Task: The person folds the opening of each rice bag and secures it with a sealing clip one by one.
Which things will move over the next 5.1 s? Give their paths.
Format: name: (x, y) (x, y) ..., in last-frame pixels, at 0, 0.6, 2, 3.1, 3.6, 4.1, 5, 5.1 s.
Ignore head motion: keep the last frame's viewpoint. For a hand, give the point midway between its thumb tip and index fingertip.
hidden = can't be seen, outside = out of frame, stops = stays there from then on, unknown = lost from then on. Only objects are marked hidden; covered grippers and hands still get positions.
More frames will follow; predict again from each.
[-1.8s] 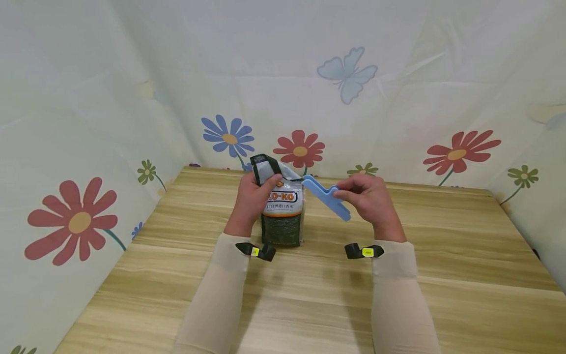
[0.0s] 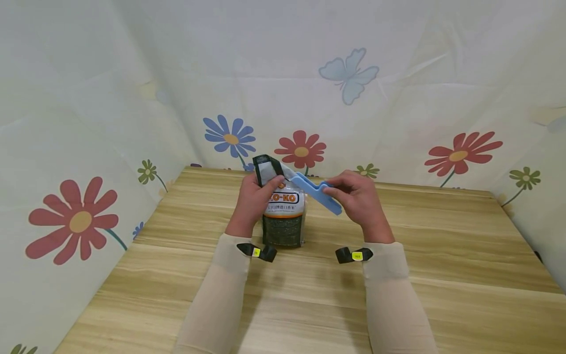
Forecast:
blue sealing clip: (318, 194) (314, 192) (305, 189) (299, 187) (297, 186) (295, 185) (292, 182) (290, 181)
right hand: (318, 186) (315, 185) (307, 183) (303, 180) (301, 180) (300, 180) (296, 176) (295, 175)

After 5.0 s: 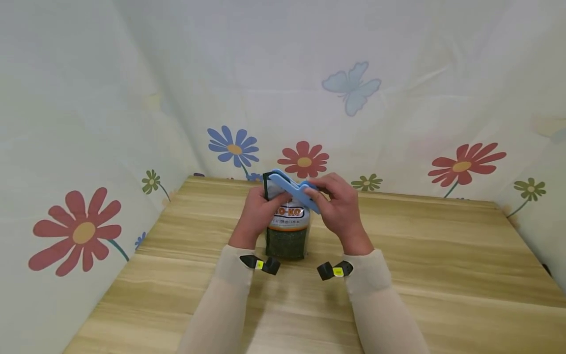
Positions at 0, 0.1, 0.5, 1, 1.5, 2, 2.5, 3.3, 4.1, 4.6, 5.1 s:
blue sealing clip: (295, 192) (294, 191) (294, 188) (291, 187) (291, 187) (289, 185) (289, 186) (291, 180) stops
left hand: (286, 192) (286, 191) (285, 190) (285, 192) (285, 191) (285, 191) (285, 192) (276, 193) (272, 214) stops
right hand: (299, 186) (299, 185) (297, 183) (295, 181) (294, 181) (292, 180) (292, 181) (304, 193) (292, 216) stops

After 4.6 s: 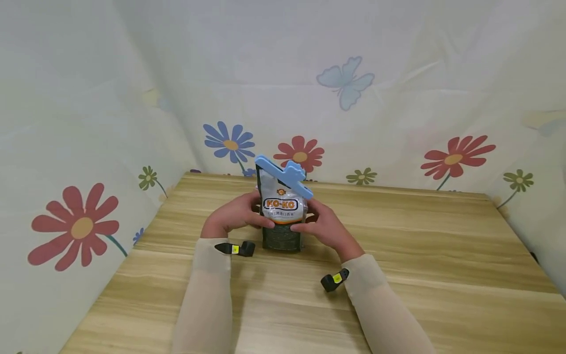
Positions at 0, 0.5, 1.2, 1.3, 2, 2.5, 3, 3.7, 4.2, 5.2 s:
green and white KO-KO rice bag: (282, 211) (283, 212) (302, 200) (305, 197) (322, 196) (329, 207) (334, 215) (334, 221) stops
blue sealing clip: (287, 176) (287, 176) (304, 160) (308, 156) (328, 148) (334, 159) (341, 169) (339, 180) (338, 185) (335, 187)
left hand: (271, 211) (273, 209) (289, 193) (291, 189) (308, 178) (315, 187) (319, 193) (316, 202) stops
right hand: (287, 211) (288, 210) (308, 198) (311, 196) (328, 191) (334, 200) (338, 207) stops

